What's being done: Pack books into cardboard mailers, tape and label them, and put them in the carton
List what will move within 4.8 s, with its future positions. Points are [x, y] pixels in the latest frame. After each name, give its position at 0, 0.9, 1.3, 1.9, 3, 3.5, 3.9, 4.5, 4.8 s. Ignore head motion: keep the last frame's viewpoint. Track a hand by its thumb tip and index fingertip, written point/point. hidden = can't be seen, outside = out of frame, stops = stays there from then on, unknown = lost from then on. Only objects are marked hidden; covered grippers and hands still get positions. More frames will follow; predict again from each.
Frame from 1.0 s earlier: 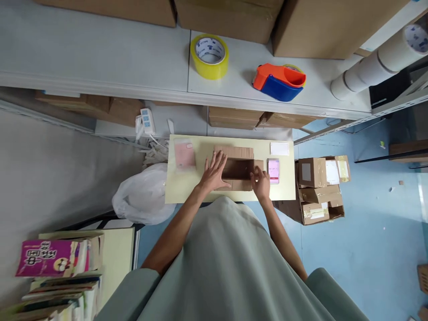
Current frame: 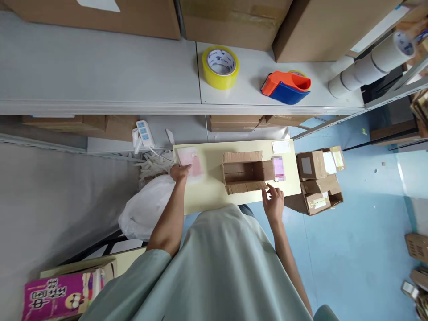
small brown cardboard box: [245, 172] [245, 172] [245, 170] [244, 170] [239, 165] [239, 171] [238, 172] [238, 176] [236, 171]
pink item in translucent wrap: [209, 163] [252, 163] [250, 171] [243, 169] [243, 169] hidden hidden hidden hidden
right hand: [264, 188]/[264, 184] [270, 175]/[271, 170] [272, 175]/[269, 174] [273, 175]/[269, 172] [269, 167]/[267, 165] [261, 167]/[261, 163] [260, 170]/[258, 167] [265, 162]/[263, 159] [294, 106]/[294, 95]

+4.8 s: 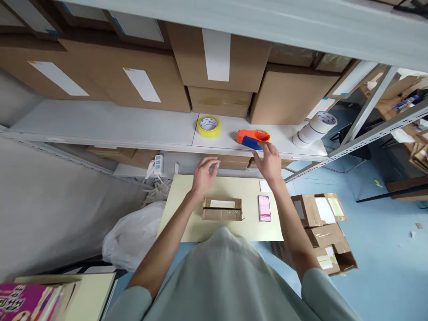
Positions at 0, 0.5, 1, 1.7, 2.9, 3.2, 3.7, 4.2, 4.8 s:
orange and blue tape dispenser: [253, 139] [253, 140] [231, 187] [206, 210] [186, 221] [185, 222] [185, 222] [184, 221] [185, 218]
left hand: [217, 165]/[221, 164] [218, 166]/[223, 166] [197, 199]/[200, 199] [171, 212]/[173, 212] [144, 222]/[156, 221] [143, 224]/[155, 222] [148, 224]/[158, 222] [147, 221]/[161, 219] [145, 222]/[160, 217]
right hand: [254, 152]/[256, 145] [248, 147]/[254, 140] [227, 197]/[237, 188] [202, 223]/[212, 210] [181, 235]/[191, 220] [180, 237]/[191, 221] [180, 237]/[190, 222] [179, 238]/[188, 221] [181, 234]/[188, 217]

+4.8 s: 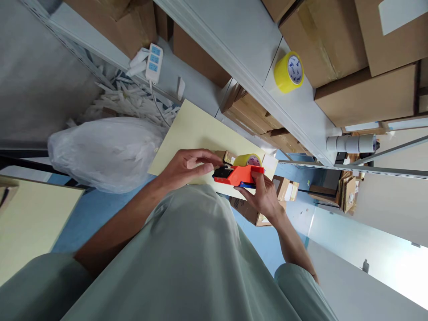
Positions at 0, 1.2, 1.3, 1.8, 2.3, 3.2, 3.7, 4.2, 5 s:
small brown cardboard box: [226, 158] [226, 158] [226, 158] [226, 158] [226, 158] [231, 164] [235, 168] [236, 172] [231, 173]
orange and blue tape dispenser: [239, 174] [236, 171] [235, 172] [246, 185] [241, 167] [241, 169] [248, 174] [246, 175] [272, 192]
left hand: [219, 169]/[220, 164] [227, 158]/[223, 162] [226, 158]/[221, 162] [212, 154]/[210, 159] [215, 157]/[214, 161] [226, 166]/[232, 158] [223, 170]/[229, 158] [228, 164]/[224, 162] [220, 163]/[216, 162]
right hand: [234, 189]/[246, 176] [233, 184]/[241, 171] [233, 184]/[241, 171] [244, 187]/[252, 185] [239, 168]/[249, 170] [239, 169]/[251, 170] [243, 172]/[251, 173] [244, 174]/[247, 173] [271, 192]/[274, 196]

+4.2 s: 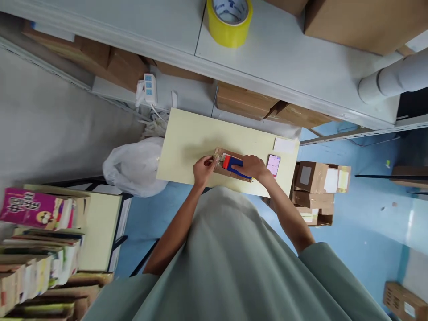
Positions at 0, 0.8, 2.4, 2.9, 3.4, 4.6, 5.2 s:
small brown cardboard box: [231, 165] [230, 167] [217, 155] [218, 155] [215, 150] stops
orange and blue tape dispenser: [237, 167] [278, 184] [251, 167] [246, 159] hidden [277, 173] [276, 174]
left hand: [217, 159]/[214, 157] [209, 159]/[207, 158] [197, 150]/[197, 151] [196, 148]/[198, 149] [185, 157]/[190, 154] [266, 187]/[264, 187] [272, 189]/[268, 191]
right hand: [232, 167]/[241, 165] [275, 184]/[283, 188] [244, 168]/[250, 167] [243, 155]/[246, 164] unknown

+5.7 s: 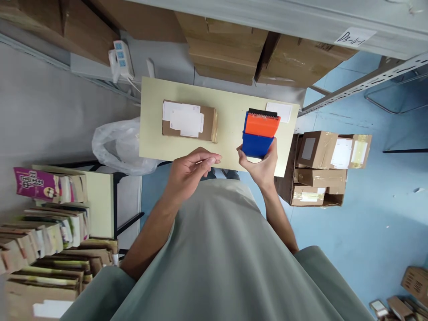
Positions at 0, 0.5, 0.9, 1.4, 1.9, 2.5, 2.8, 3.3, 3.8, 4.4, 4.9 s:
orange and blue tape dispenser: [259, 135] [249, 144] [236, 150] [224, 160] [218, 160] [215, 163] [213, 165] [214, 169] [221, 164] [229, 157] [234, 148]
left hand: [217, 157]/[221, 159] [208, 162]/[214, 161] [206, 171]/[206, 169] [192, 175]/[193, 173] [185, 173]/[190, 170] [181, 180]/[186, 177] [182, 180]/[182, 176] [188, 171]/[193, 155] [200, 162]/[203, 154] [203, 150]/[203, 150] [201, 141]/[201, 141]
right hand: [233, 152]/[255, 139] [218, 168]/[241, 147] [211, 171]/[233, 153] [201, 179]/[225, 163] [196, 179]/[221, 163] [197, 181]/[217, 167] [201, 182]/[218, 169] [209, 181]/[223, 169] [217, 173]/[226, 161] [226, 164]/[235, 152] [230, 153]/[240, 144]

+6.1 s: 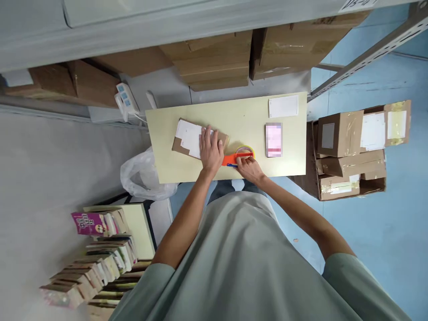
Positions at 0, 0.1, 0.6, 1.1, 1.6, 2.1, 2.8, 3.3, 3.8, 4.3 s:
small brown cardboard box: [199, 142] [201, 145] [200, 148] [197, 147] [201, 155] [201, 154] [198, 155] [200, 156] [204, 157] [204, 161]
orange and blue tape dispenser: [238, 159] [234, 162] [251, 148] [236, 151] [223, 169] [238, 142] [238, 147] [236, 150] [248, 157] [252, 146]
left hand: [221, 141]/[218, 129] [221, 148]/[222, 138] [218, 156]/[222, 146] [199, 134]/[187, 122] [220, 151]/[215, 138] [221, 150]/[215, 137] [214, 158]/[195, 132] [214, 156]/[193, 130] [216, 159]/[197, 133] [220, 167]/[204, 138]
right hand: [235, 167]/[238, 159] [232, 171]/[233, 163] [251, 154]/[250, 148] [241, 156]/[235, 150] [228, 171]/[223, 170] [240, 148]/[237, 140] [237, 153]/[238, 145] [240, 157]/[236, 150] [250, 164]/[249, 157] [252, 153]/[253, 146]

